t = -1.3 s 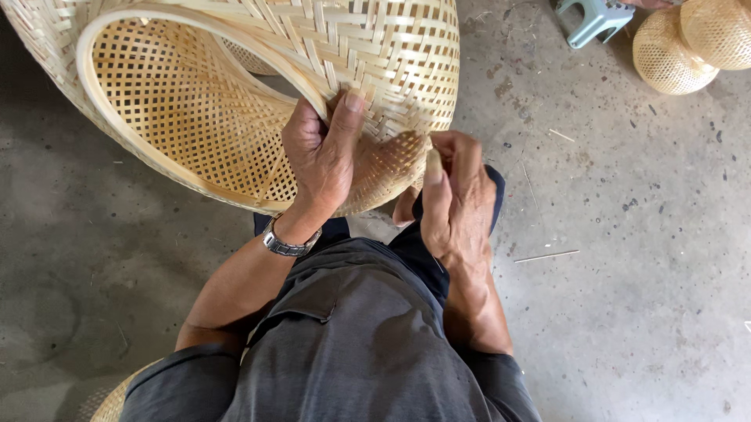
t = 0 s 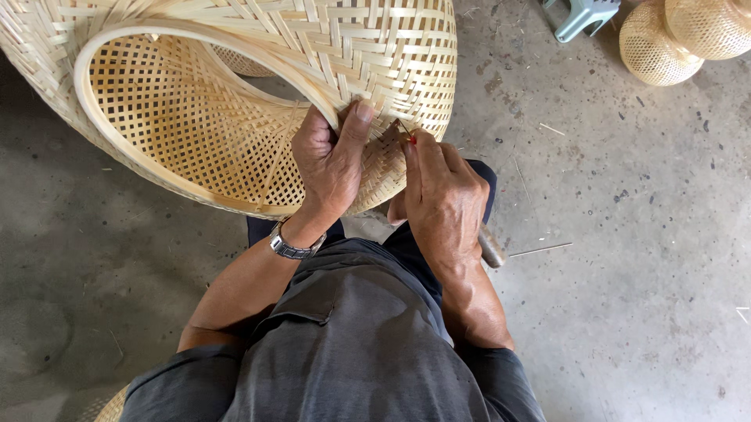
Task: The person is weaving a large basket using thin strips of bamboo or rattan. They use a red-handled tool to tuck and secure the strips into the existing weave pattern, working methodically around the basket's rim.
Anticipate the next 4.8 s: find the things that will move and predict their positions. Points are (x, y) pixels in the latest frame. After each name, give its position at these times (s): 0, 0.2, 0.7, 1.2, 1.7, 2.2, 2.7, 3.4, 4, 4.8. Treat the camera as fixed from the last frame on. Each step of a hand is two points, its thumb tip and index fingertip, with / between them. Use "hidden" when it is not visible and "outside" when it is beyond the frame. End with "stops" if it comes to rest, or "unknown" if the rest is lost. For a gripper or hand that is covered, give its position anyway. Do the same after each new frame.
red-handled knife tool: (448, 193) (447, 192) (485, 150) (472, 143) (444, 162) (444, 159) (450, 170) (441, 172) (457, 187) (440, 166)
left hand: (365, 111)/(365, 107) (364, 112)/(364, 110) (348, 112)/(348, 113) (336, 47)/(337, 25) (348, 76)/(342, 65) (345, 89)/(337, 67) (336, 87)/(330, 69) (352, 100)/(342, 84) (354, 107)/(340, 83) (363, 107)/(340, 84)
right hand: (409, 147)/(419, 130) (410, 147)/(419, 130) (452, 130)/(492, 98) (456, 124)/(467, 98) (415, 138)/(425, 117) (412, 140)/(416, 123) (415, 132)/(421, 132) (417, 153)/(426, 131) (418, 142)/(423, 126) (403, 149)/(418, 123)

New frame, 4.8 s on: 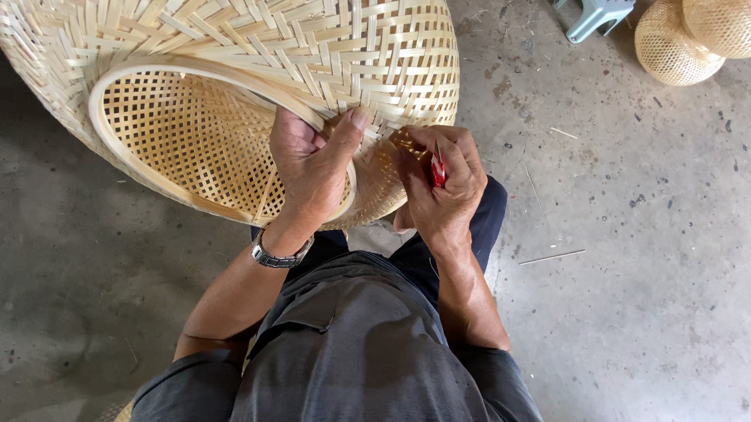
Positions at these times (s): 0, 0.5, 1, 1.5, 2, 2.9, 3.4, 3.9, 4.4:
large woven bamboo basket: (249, 94) (250, 94) (253, 89) (215, 71) (198, 75) (257, 53) (252, 60) (334, 57) (383, 48)
red-handled knife tool: (438, 172) (436, 169) (445, 159) (439, 142) (434, 162) (422, 178) (433, 185) (415, 216) (407, 210)
left hand: (358, 117)/(336, 94) (358, 119)/(331, 83) (285, 90)/(287, 54) (328, 77)/(300, 30) (346, 100)/(316, 55) (386, 100)/(373, 65) (340, 20)/outside outside outside
right hand: (401, 156)/(414, 130) (401, 153)/(408, 134) (421, 146)/(416, 126) (397, 130)/(411, 119) (405, 137)/(413, 123) (414, 132)/(425, 130) (433, 139)/(437, 136) (419, 155)/(407, 162) (420, 146)/(411, 152)

